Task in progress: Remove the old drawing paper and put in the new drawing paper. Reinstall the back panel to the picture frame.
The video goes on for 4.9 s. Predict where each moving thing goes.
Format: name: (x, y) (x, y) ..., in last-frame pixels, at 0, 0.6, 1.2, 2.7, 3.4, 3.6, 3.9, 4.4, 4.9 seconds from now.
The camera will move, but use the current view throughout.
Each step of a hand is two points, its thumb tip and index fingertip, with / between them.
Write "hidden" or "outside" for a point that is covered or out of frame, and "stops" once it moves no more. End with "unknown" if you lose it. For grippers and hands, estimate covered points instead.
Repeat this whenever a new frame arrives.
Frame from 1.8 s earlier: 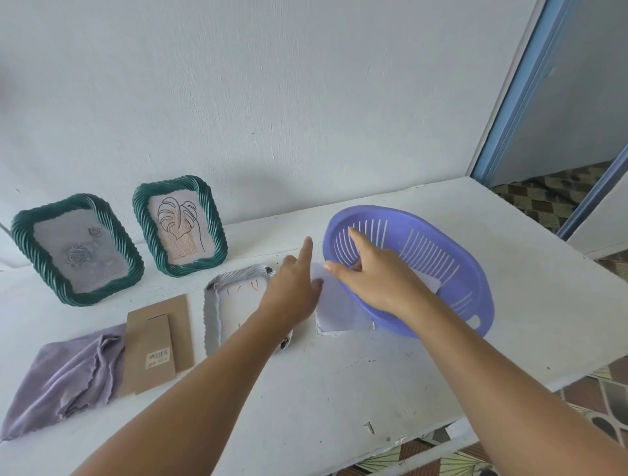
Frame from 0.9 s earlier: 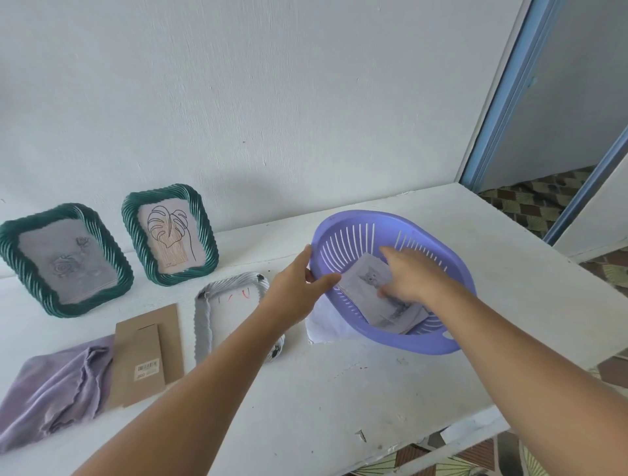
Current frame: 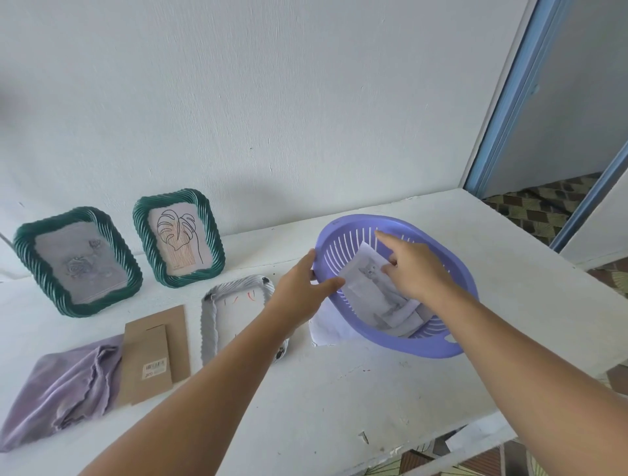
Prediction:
purple plastic basket: (396, 286) (409, 285) stops
cat drawing paper: (374, 282) (299, 238) (217, 286) (239, 323) (242, 323) (241, 323) (241, 323) (239, 323) (240, 345)
brown cardboard back panel: (153, 354) (153, 354) (153, 354) (153, 354) (153, 354) (153, 354) (153, 354) (144, 344) (192, 301)
left hand: (342, 275)/(317, 246) (276, 211)/(270, 212) (195, 262)/(190, 244) (230, 324)/(225, 301) (229, 325)/(221, 306) (220, 321)/(209, 298) (171, 336)/(148, 315) (160, 331)/(152, 312) (197, 285)/(184, 263)
right hand: (386, 263)/(379, 226) (302, 236)/(315, 175) (232, 283)/(218, 264) (256, 317)/(255, 298) (256, 319)/(255, 300) (256, 318)/(256, 300) (256, 318)/(255, 301) (253, 306)/(252, 284) (216, 288)/(213, 250)

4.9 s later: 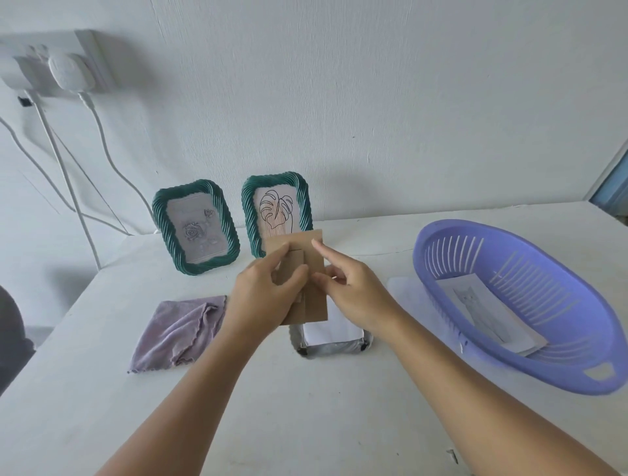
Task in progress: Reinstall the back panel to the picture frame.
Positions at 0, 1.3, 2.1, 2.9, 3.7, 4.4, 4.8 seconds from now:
brown cardboard back panel: (297, 278) (330, 306) (330, 309) (329, 310) (332, 307) stops
left hand: (299, 264)/(286, 241) (313, 301)/(297, 266) (310, 308)/(302, 295) (306, 300)/(298, 287) (307, 292)/(299, 273) stops
right hand: (316, 270)/(316, 233) (343, 301)/(350, 260) (344, 308)/(346, 289) (348, 292)/(358, 274) (349, 292)/(353, 271) stops

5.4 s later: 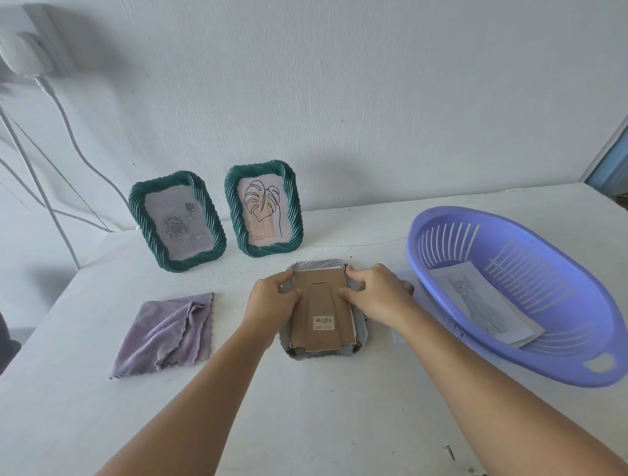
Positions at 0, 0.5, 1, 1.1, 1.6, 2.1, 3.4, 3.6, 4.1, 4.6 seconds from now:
left hand: (297, 287)/(289, 265) (297, 287)/(290, 271) (299, 288)/(294, 277) (299, 288)/(295, 277) (298, 289)/(294, 277) (295, 301)/(294, 283) (302, 316)/(306, 296) (309, 322)/(308, 293) stops
right hand: (340, 284)/(345, 262) (340, 284)/(344, 261) (340, 283)/(348, 260) (340, 283)/(348, 260) (339, 282)/(343, 264) (313, 309)/(317, 280) (314, 324)/(317, 295) (328, 330)/(323, 298) (343, 348)/(325, 304) (343, 334)/(327, 308)

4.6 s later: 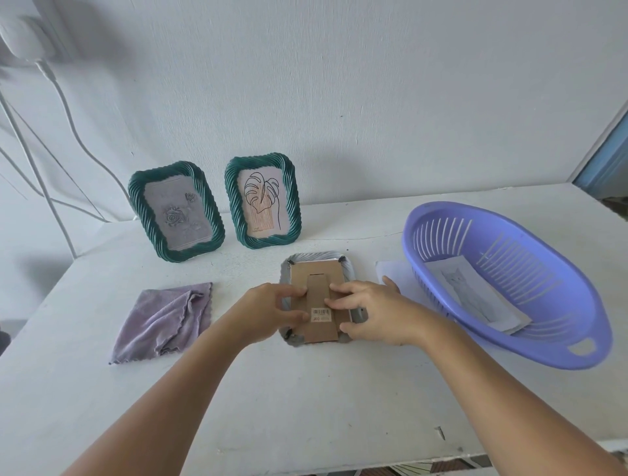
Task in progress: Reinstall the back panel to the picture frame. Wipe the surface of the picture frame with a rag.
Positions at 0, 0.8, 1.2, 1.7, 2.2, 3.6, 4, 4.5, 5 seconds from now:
cat drawing paper: hidden hidden hidden hidden hidden (270, 286) (278, 298) (267, 309) (267, 309)
brown cardboard back panel: (319, 301) (318, 300) (310, 289) (298, 266) hidden hidden hidden hidden hidden
gray woven picture frame: (320, 298) (320, 299) (311, 286) (298, 263) (283, 236) (283, 292) (287, 303) (284, 309) (284, 309)
left hand: (307, 311)/(304, 285) (310, 300)/(284, 285) (304, 298)/(279, 251) (294, 279)/(258, 222) (279, 211)/(263, 200) (262, 286)/(246, 249) (264, 298)/(256, 273) (176, 283)/(174, 263) (158, 303)/(139, 269)
right hand: (340, 323)/(324, 298) (352, 289)/(351, 264) (346, 279)/(345, 241) (326, 270)/(335, 218) (296, 264)/(320, 198) (302, 277)/(310, 234) (308, 290)/(317, 256) stops

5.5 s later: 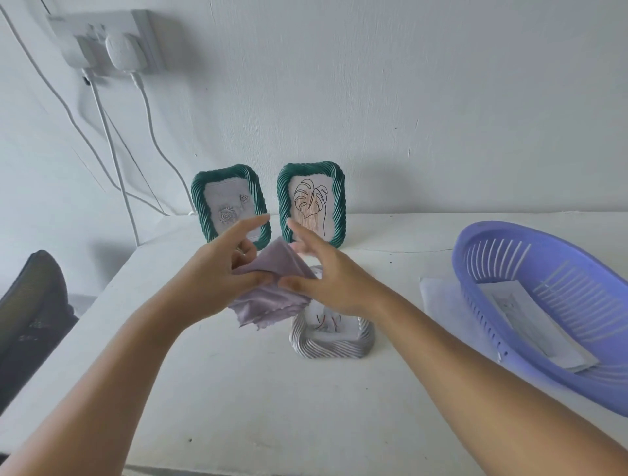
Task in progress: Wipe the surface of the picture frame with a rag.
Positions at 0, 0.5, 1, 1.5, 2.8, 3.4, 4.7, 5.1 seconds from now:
lilac rag: (273, 286) (301, 285) (348, 303) (335, 300) (315, 291) (321, 292) (331, 288) (331, 290)
left hand: (270, 275)/(271, 217) (280, 285)/(268, 244) (317, 308)/(297, 259) (313, 328)/(298, 269) (309, 350)/(298, 275) stops
right hand: (280, 280)/(288, 221) (324, 276)/(335, 233) (358, 289)/(367, 246) (329, 284)/(326, 264) (325, 296)/(323, 289) (335, 294)/(327, 287) (340, 294)/(333, 286) (338, 300)/(334, 292)

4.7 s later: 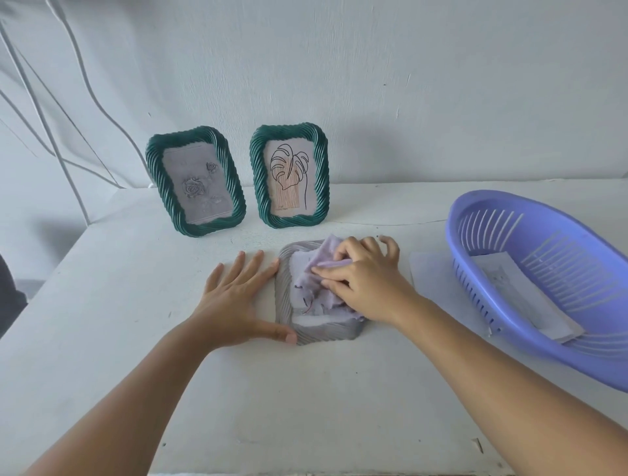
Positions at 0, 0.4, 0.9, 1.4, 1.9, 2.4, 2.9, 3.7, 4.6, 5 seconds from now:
lilac rag: (322, 277) (319, 278) (328, 278) (330, 289) (333, 285) (327, 280) (318, 280) (337, 285) (325, 297) (308, 275)
right hand: (325, 274)/(317, 264) (323, 279)/(319, 271) (332, 279)/(323, 268) (330, 292)/(317, 281) (328, 287)/(317, 278) (321, 283)/(310, 274) (312, 283)/(302, 277) (334, 286)/(323, 279) (327, 303)/(314, 293) (308, 275)/(298, 268)

